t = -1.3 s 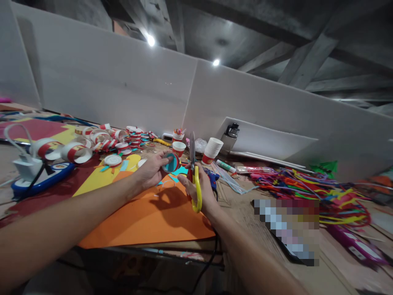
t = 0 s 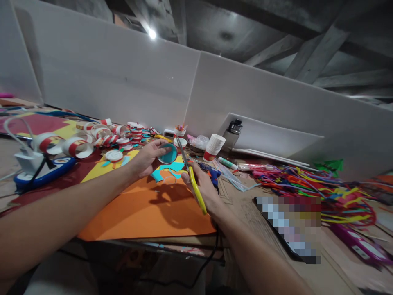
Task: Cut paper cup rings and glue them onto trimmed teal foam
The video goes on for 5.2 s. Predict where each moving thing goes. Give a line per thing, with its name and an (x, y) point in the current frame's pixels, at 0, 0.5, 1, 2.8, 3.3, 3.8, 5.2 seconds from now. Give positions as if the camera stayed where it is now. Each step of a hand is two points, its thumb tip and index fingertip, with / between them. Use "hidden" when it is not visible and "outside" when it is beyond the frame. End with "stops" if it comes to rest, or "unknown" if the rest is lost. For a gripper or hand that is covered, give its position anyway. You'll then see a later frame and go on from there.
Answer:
scissors with yellow and red handles: (189, 170) (185, 176) (161, 198) stops
paper cup ring with teal foam disc: (168, 153) (142, 133) (137, 133) (149, 143) (151, 146) (170, 155) (160, 139)
large teal foam offcuts: (168, 170) (168, 170) (168, 170) (245, 152) (228, 169) stops
left hand: (172, 149)/(170, 146) (143, 130)/(143, 125) (137, 126)/(137, 124) (151, 144)/(152, 138) (155, 147)/(156, 141) (173, 157)/(176, 153) (156, 133)/(159, 137)
right hand: (181, 174)/(181, 170) (178, 181)/(183, 175) (166, 207)/(163, 196) (259, 151)/(259, 152) unknown

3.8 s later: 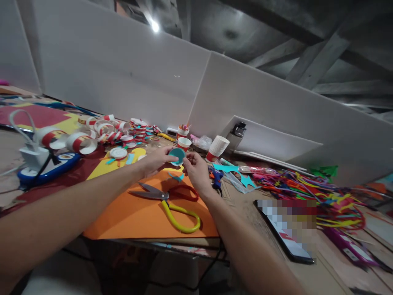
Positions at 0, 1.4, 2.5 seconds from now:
paper cup ring with teal foam disc: (177, 156) (167, 139) (162, 132)
small curved teal foam scrap: (177, 177) (177, 171) (159, 232)
left hand: (181, 159)/(183, 154) (164, 133)/(166, 137) (157, 125)/(160, 131)
right hand: (182, 158)/(183, 157) (180, 175)/(178, 175) (166, 179)/(161, 182)

